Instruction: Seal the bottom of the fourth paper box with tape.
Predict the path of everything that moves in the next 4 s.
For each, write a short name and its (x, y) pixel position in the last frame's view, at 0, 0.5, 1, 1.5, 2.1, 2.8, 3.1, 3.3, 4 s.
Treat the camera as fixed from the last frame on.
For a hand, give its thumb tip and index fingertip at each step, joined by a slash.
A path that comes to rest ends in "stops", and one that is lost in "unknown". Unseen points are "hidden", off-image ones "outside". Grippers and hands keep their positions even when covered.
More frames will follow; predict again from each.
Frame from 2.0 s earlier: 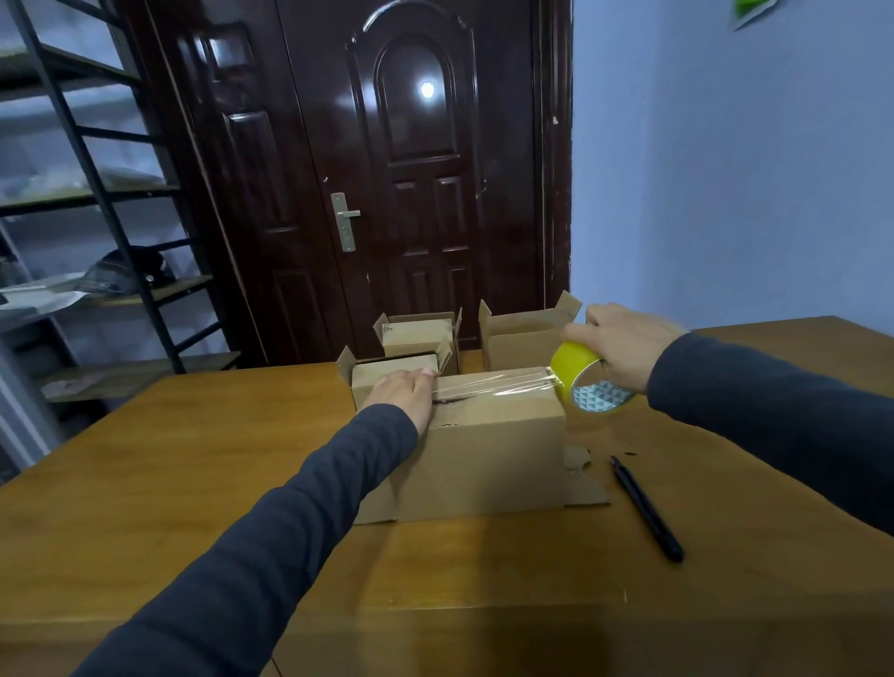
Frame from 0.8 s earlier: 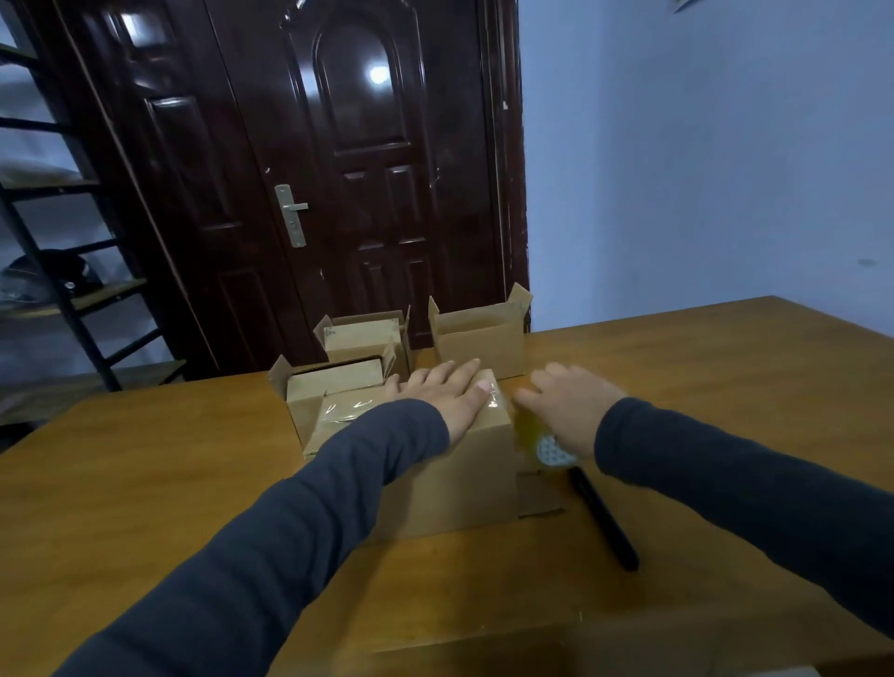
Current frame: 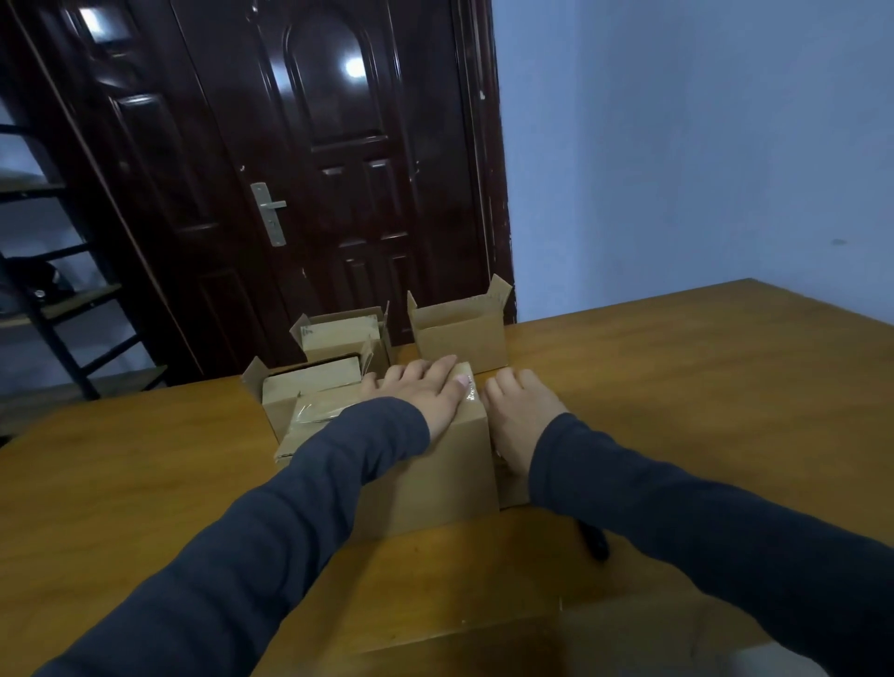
yellow tape roll: (527, 433) (531, 436) (531, 436) (531, 436) (522, 439) (508, 427) (506, 432) (502, 419) (521, 431)
black utility knife: (592, 537) (592, 537) (582, 498) (590, 393) (529, 417) (521, 414) (514, 435) (502, 436) (524, 454)
left hand: (459, 372)/(453, 351) (459, 371)/(453, 353) (457, 371)/(451, 353) (457, 372)/(451, 353) (459, 372)/(451, 354) (459, 371)/(454, 350) (460, 374)/(490, 370) (473, 384)/(485, 385) (477, 392)/(485, 382)
right hand: (487, 416)/(485, 385) (556, 378)/(565, 367) (573, 500)/(590, 486) (604, 395)/(582, 399) (538, 409)/(518, 387) (520, 408)/(515, 383) (513, 429)/(509, 402) (501, 428)/(496, 408) (522, 442)/(511, 419)

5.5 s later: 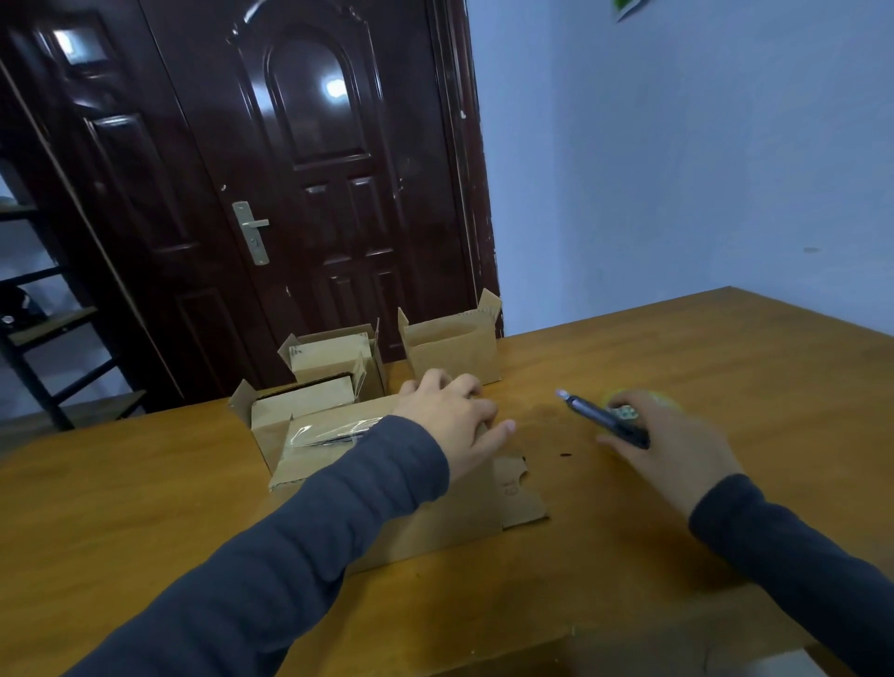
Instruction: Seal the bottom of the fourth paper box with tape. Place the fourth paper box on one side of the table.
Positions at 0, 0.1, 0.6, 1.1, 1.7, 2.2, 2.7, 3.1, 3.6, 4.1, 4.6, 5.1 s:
large cardboard box: (405, 482) (405, 483) (402, 482) (389, 474) (390, 478) (390, 471) (393, 471) (401, 403) (410, 280) (463, 388) (462, 386) (455, 386)
black utility knife: (605, 417) (585, 453) (563, 476) (560, 483) stops
left hand: (508, 422)/(489, 421) (508, 421)/(489, 422) (516, 424)/(503, 436) (302, 343)/(305, 355) (276, 398)/(306, 398) (313, 343)/(309, 338) (347, 406)/(300, 413) (303, 304)/(292, 377) (345, 326)/(299, 261) (417, 444)/(379, 384) (352, 401)/(310, 358) (325, 430)/(307, 383)
right hand: (599, 436)/(612, 408) (578, 467)/(599, 433) (571, 464)/(587, 455) (460, 340)/(464, 328) (447, 381)/(444, 402) (410, 342)/(425, 318) (412, 398)/(449, 400) (427, 304)/(459, 324) (498, 283)/(490, 276) (527, 396)/(538, 364) (521, 399)/(530, 371) (518, 400)/(524, 374)

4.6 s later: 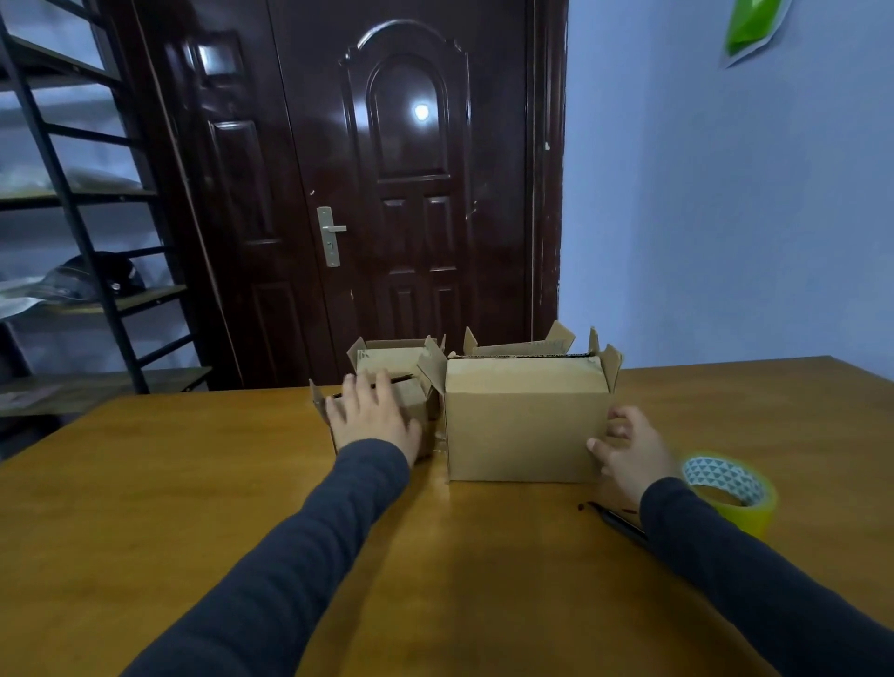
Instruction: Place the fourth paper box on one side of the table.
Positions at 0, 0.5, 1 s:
small cardboard box: (380, 419) (370, 430) (367, 433)
left hand: (414, 414)/(381, 365) (384, 437)/(373, 388) (381, 397)/(365, 358)
right hand: (587, 442)/(601, 415) (584, 443)/(594, 416) (579, 476)/(598, 447)

